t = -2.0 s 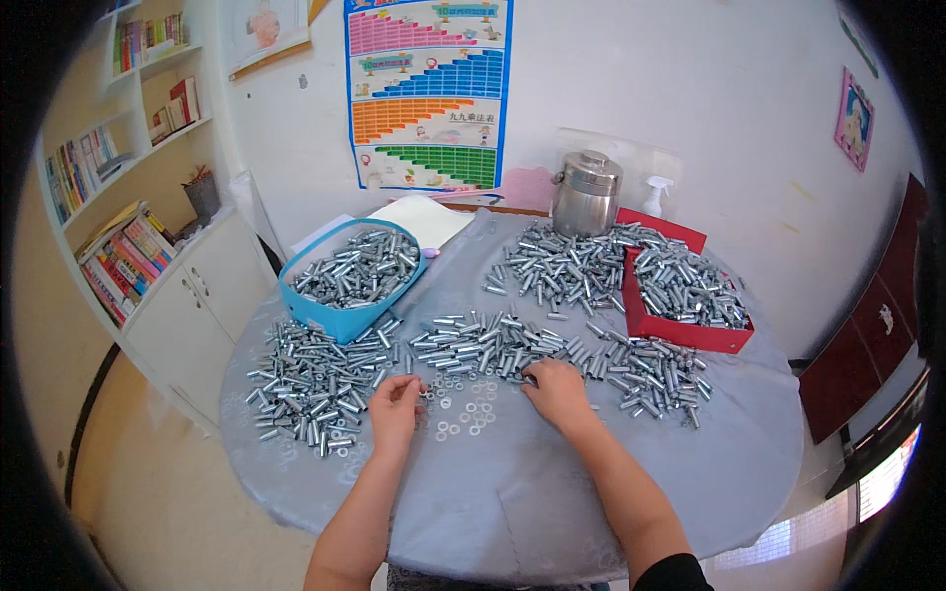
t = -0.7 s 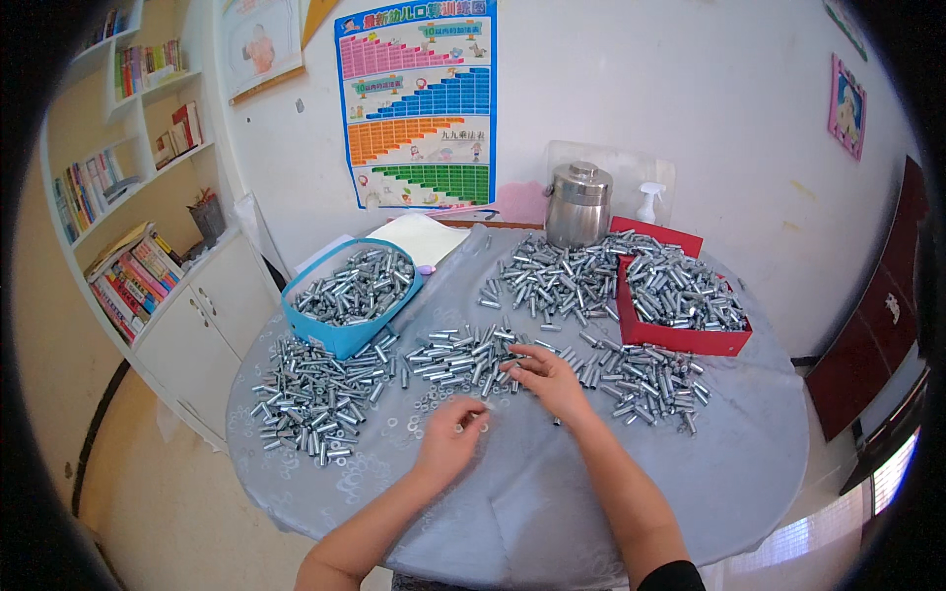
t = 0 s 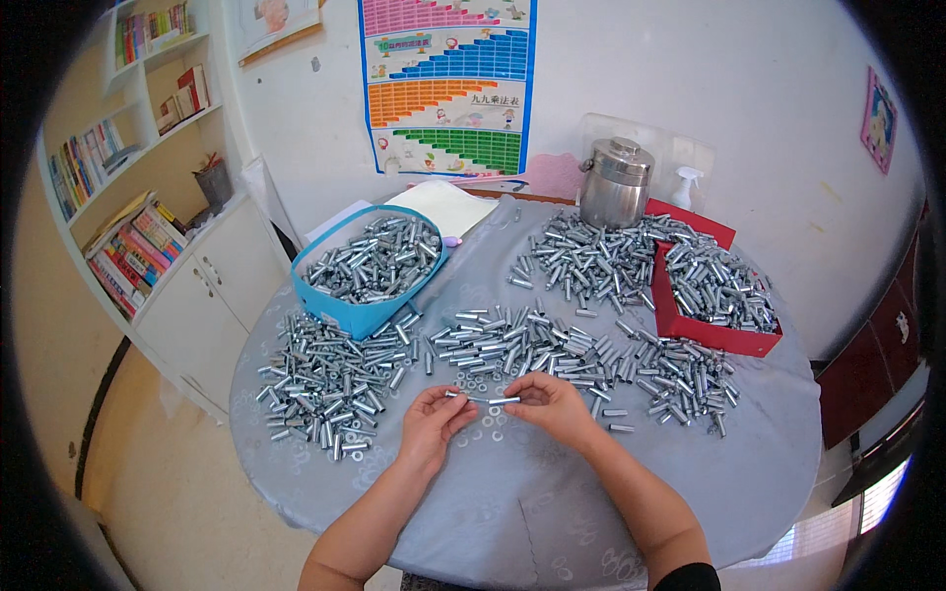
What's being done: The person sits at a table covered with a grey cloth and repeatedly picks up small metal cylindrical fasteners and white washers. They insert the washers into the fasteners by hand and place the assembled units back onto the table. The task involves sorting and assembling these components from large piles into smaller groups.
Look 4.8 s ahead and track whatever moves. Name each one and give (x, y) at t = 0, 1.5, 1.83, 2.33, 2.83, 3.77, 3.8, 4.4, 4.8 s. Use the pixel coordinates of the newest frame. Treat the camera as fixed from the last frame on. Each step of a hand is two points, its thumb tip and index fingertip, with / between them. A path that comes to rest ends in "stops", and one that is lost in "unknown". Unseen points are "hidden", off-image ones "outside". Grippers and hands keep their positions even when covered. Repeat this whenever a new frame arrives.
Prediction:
silver metal sleeve: (504, 400) (461, 383) (472, 392) (484, 399) (485, 401) hidden hidden (455, 378) (459, 381)
threaded metal bolt: (461, 396) (470, 378) (484, 387) (494, 396) hidden hidden hidden hidden hidden
left hand: (457, 398)/(455, 391) (447, 390)/(453, 384) (457, 398)/(464, 393) (467, 404)/(475, 399) (468, 404)/(477, 399) unknown
right hand: (509, 408)/(509, 391) (505, 441)/(503, 425) (510, 403)/(511, 394) (510, 400)/(512, 387) (504, 410)/(501, 392) (482, 396)/(485, 388) (481, 396)/(484, 388) (492, 389)/(494, 382) (484, 398)/(488, 389)

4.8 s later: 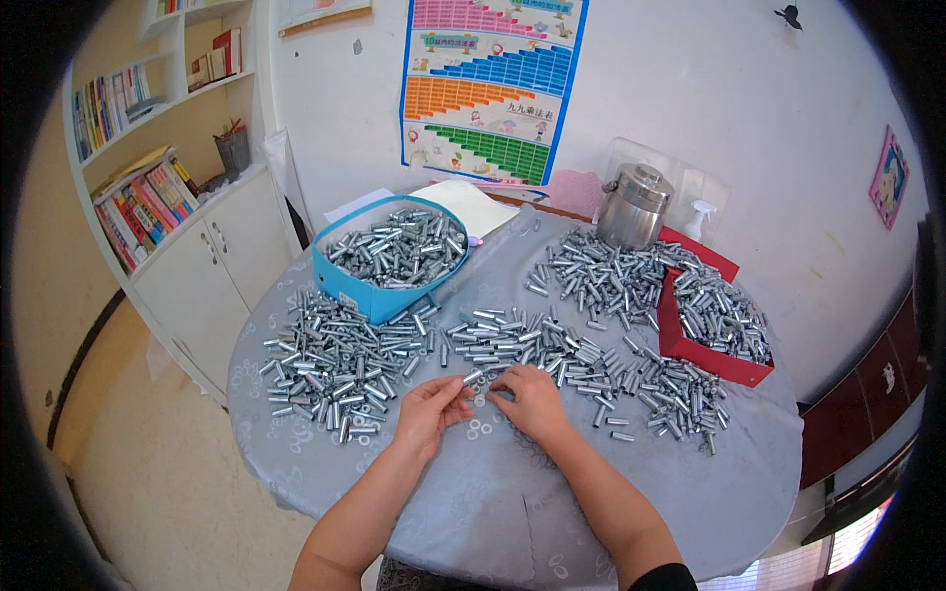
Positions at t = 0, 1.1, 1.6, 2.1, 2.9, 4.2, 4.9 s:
silver metal sleeve: (473, 377) (484, 389) (478, 384) (478, 384) (484, 389) (649, 350) hidden
right hand: (494, 396)/(498, 388) (510, 376)/(504, 379) (504, 377)/(502, 373) (499, 393)/(506, 382) (513, 369)/(503, 383) (650, 355)/(655, 348) (597, 386)/(594, 374)

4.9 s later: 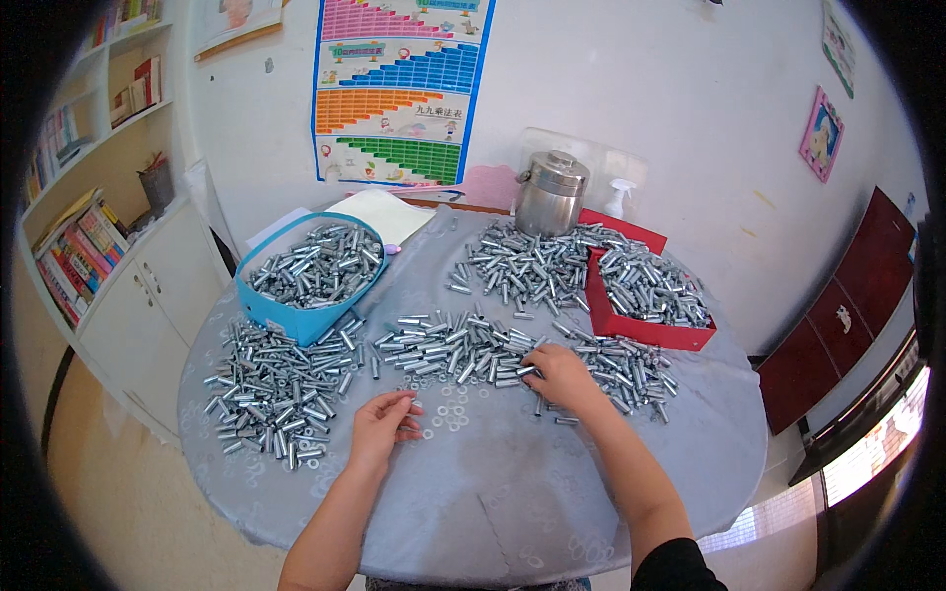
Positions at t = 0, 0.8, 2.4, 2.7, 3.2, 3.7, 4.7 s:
silver metal sleeve: (525, 371) (468, 410) hidden hidden (495, 436) stops
silver metal sleeve: hidden hidden hidden hidden hidden (452, 415) (438, 397)
threaded metal bolt: hidden (434, 404) (416, 396) (426, 397) (440, 410) (442, 421) hidden
left hand: (406, 401)/(413, 395) (428, 406)/(433, 400) (423, 406)/(420, 397) (427, 409)/(423, 400) (439, 423)/(433, 415) (446, 432)/(443, 423) (427, 410)/(429, 404)
right hand: (534, 375)/(529, 363) (462, 422)/(465, 413) (487, 432)/(486, 417) (468, 428)/(473, 414) (474, 403)/(473, 397) (466, 409)/(465, 402) (486, 391)/(490, 386)

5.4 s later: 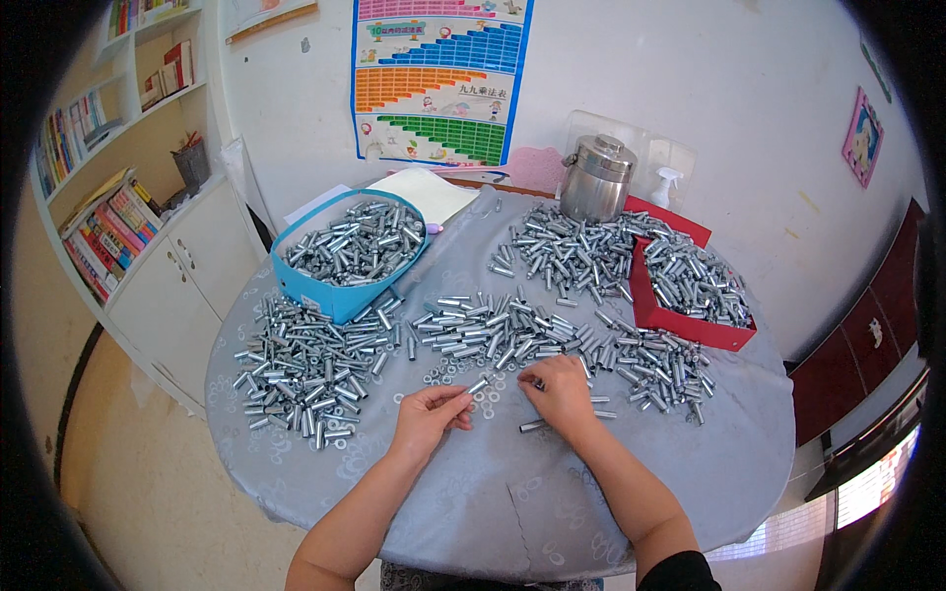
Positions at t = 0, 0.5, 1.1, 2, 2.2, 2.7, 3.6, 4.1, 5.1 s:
silver metal sleeve: (477, 387) (489, 396) (486, 394) (487, 395) (491, 398) (483, 390) (495, 385) (630, 337) hidden
right hand: (525, 385)/(527, 377) (512, 384)/(505, 379) (532, 374)/(538, 364) (510, 394)/(505, 381) (512, 386)/(510, 392) (524, 372)/(507, 385) (509, 391)/(502, 377) (631, 337)/(632, 330) (546, 429)/(544, 417)

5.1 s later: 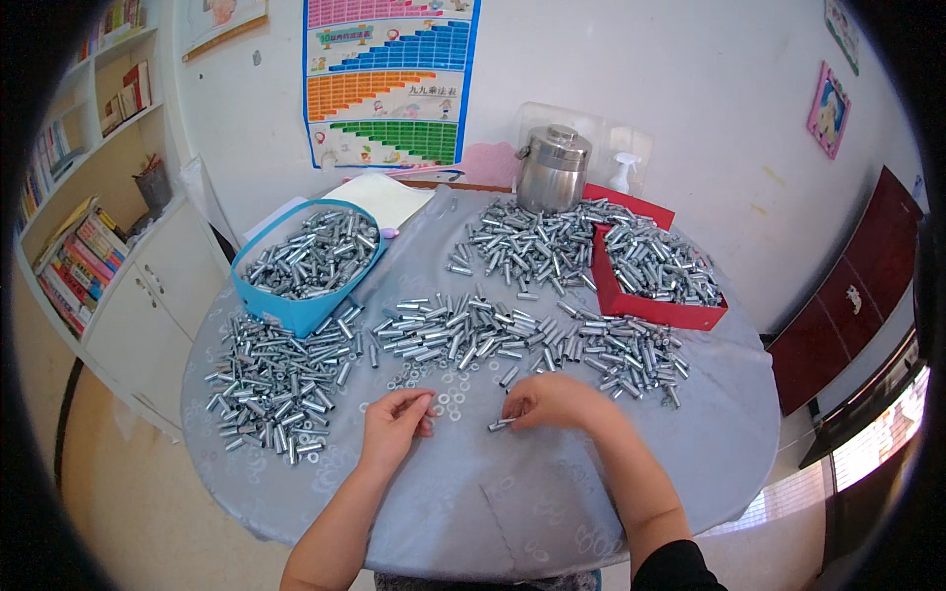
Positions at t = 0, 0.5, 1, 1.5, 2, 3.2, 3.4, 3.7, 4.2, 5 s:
silver metal sleeve: (500, 424) (496, 419) (449, 408) (452, 405) hidden (437, 399) (380, 367) (354, 356) (387, 373) (435, 402)
left hand: (427, 398)/(432, 394) (460, 427)/(455, 412) (452, 418)/(450, 405) (454, 418)/(447, 403) (413, 391)/(406, 381) (417, 395)/(421, 397) (364, 372)/(369, 372) (336, 364)/(341, 363) (374, 374)/(377, 375) (418, 399)/(419, 398)
right hand: (516, 426)/(513, 414) (505, 425)/(503, 413) (481, 395)/(479, 382) (472, 398)/(472, 371) (471, 408)/(469, 398) (461, 404)/(456, 386) (450, 417)/(441, 393) (401, 446)/(381, 421) (464, 435)/(451, 423) (469, 398)/(464, 392)

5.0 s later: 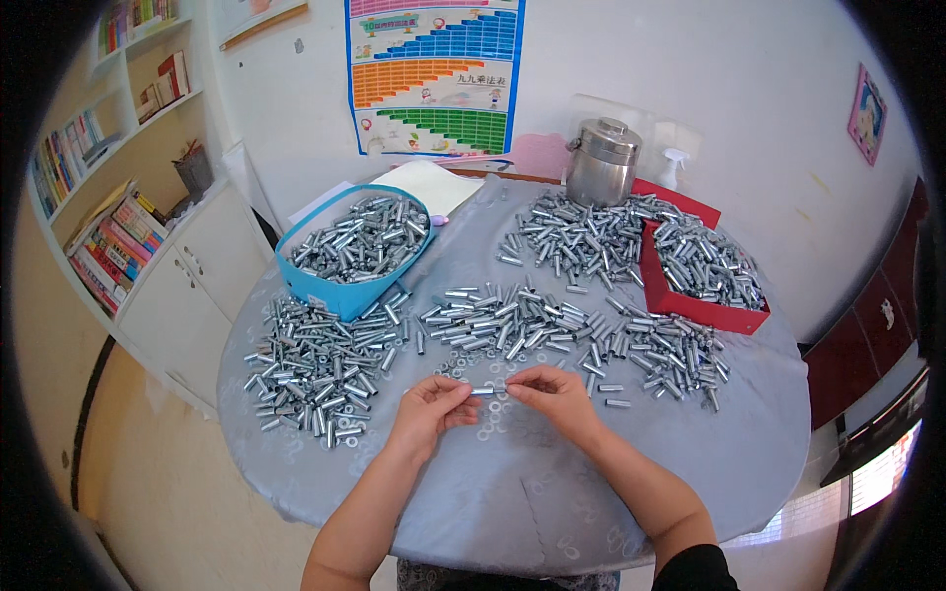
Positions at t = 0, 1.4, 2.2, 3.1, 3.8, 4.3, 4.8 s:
silver metal sleeve: (482, 392) (460, 375) (482, 389) (485, 390) (495, 392) (655, 322) hidden
left hand: (464, 388)/(464, 387) (441, 374)/(444, 376) (461, 385)/(464, 388) (467, 388)/(467, 391) (475, 390)/(477, 390) (471, 387)/(475, 385) (427, 368)/(430, 365)
right hand: (515, 389)/(511, 383) (532, 383)/(535, 369) (515, 394)/(511, 377) (524, 378)/(511, 389) (511, 397)/(502, 387) (653, 324)/(655, 314) (588, 370)/(579, 360)

